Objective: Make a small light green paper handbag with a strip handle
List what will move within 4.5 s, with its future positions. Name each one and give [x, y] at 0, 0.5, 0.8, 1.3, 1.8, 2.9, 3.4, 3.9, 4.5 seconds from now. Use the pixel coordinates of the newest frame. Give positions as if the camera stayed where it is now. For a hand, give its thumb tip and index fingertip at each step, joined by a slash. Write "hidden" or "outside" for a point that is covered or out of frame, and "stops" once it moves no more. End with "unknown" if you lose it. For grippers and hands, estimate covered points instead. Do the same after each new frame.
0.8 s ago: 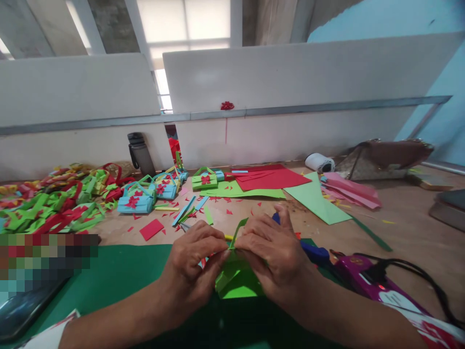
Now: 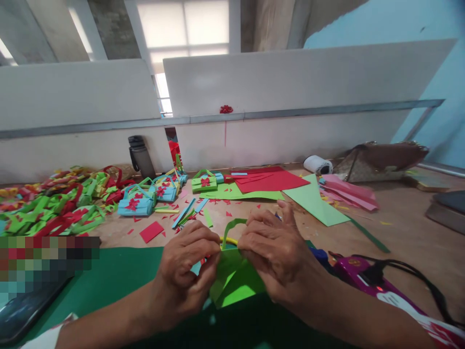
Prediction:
light green paper handbag: [235, 273] [234, 279] [236, 269] [237, 273] [233, 259] [239, 259] [238, 260] [238, 262] [238, 265]
left hand: [218, 252]/[226, 264] [225, 257]/[235, 265] [217, 250]/[224, 260] [216, 251]/[225, 261] [207, 237]/[215, 239] [235, 238]/[236, 252] [235, 239]/[235, 256] [233, 243]/[234, 260] [230, 245]/[230, 264]
right hand: [249, 247]/[245, 260] [236, 254]/[238, 266] [251, 247]/[249, 259] [248, 249]/[249, 265] [251, 239]/[249, 250] [254, 240]/[246, 243] [247, 248]/[247, 250] [249, 247]/[249, 255] [255, 241]/[256, 259]

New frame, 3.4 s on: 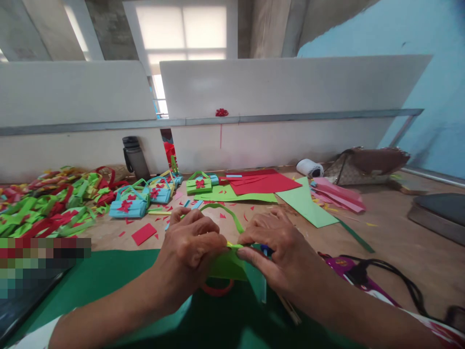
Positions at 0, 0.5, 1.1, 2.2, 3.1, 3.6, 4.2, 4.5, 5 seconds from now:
light green paper handbag: [228, 260] [229, 262] [229, 265] [233, 271] [224, 272] [232, 272] [234, 265] [230, 254] [230, 258]
left hand: [225, 239]/[225, 256] [224, 244]/[225, 261] [222, 245]/[221, 264] [231, 247]/[227, 258] [236, 251]/[233, 267] [226, 249]/[231, 262] [228, 244]/[234, 252] [208, 221]/[216, 220] [218, 240]/[224, 254]
right hand: [238, 248]/[237, 250] [240, 248]/[239, 255] [245, 241]/[246, 259] [249, 240]/[244, 252] [246, 243]/[236, 253] [248, 234]/[235, 243] [253, 237]/[246, 250] [254, 232]/[250, 241] [254, 234]/[247, 248]

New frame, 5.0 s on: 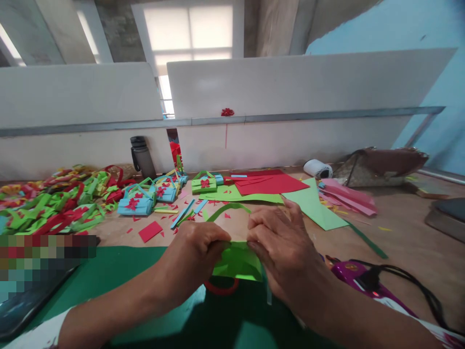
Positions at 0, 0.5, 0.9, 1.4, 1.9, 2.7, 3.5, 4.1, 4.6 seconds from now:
left hand: [224, 240]/[229, 254] [231, 243]/[231, 259] [233, 249]/[227, 262] [232, 243]/[234, 260] [225, 238]/[227, 253] [222, 241]/[225, 259] [232, 245]/[226, 263] [231, 248]/[226, 262] [229, 243]/[224, 260]
right hand: [260, 235]/[252, 249] [258, 244]/[249, 253] [253, 243]/[244, 254] [258, 250]/[248, 259] [259, 246]/[252, 256] [256, 242]/[247, 251] [256, 242]/[246, 249] [256, 241]/[245, 243] [253, 236]/[246, 245]

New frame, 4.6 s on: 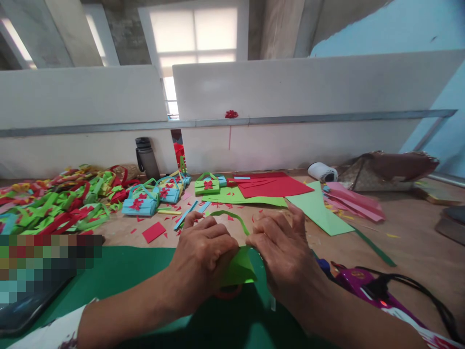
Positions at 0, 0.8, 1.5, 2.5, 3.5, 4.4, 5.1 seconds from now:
light green paper handbag: [240, 266] [239, 267] [233, 235] [230, 254] [223, 226] [235, 240] [237, 245]
left hand: [233, 247]/[228, 264] [234, 238]/[233, 250] [207, 240]/[224, 228] [212, 231]/[215, 241] [217, 239]/[218, 226] [212, 228]/[244, 236] [213, 270]/[210, 234]
right hand: [258, 241]/[251, 249] [255, 237]/[252, 248] [259, 214]/[261, 230] [248, 235]/[243, 216] [248, 244]/[240, 234] [244, 258]/[240, 274] [247, 267]/[223, 268]

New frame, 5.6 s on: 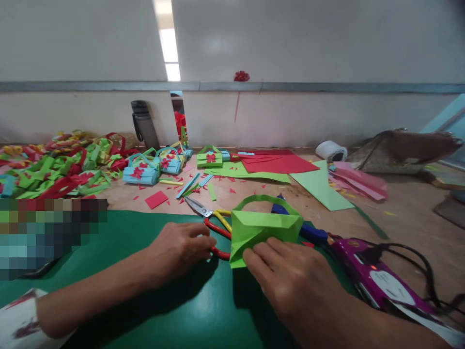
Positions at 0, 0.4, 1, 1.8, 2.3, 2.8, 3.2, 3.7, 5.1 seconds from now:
light green paper handbag: [262, 233] [258, 225] [231, 243] [235, 245] [235, 246] [238, 251] [234, 258] [235, 263] [232, 264]
scissors with red and yellow handles: [217, 221] [219, 210] [223, 196] stops
right hand: [264, 269]/[252, 277] [260, 252]/[251, 265] [236, 273]/[235, 290] [243, 287]/[236, 291] [236, 280]/[233, 285] [278, 262]/[266, 268] [273, 286]/[258, 288] [274, 295]/[270, 293] [276, 292]/[264, 294]

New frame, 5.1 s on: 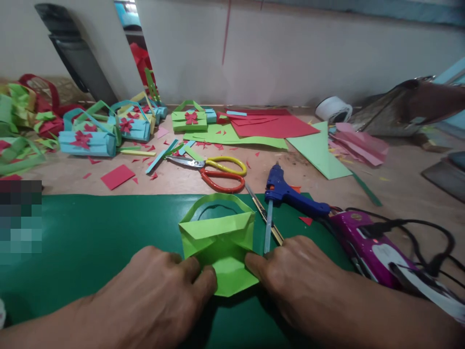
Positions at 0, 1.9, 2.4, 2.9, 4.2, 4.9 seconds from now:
light green paper handbag: [221, 248] [228, 253] [226, 244] [222, 241] [218, 232] [215, 237]
right hand: [272, 276]/[258, 280] [252, 230]/[253, 233] [252, 234]/[251, 234] [250, 234]/[248, 233] [251, 244]/[254, 250] [248, 231]/[241, 234]

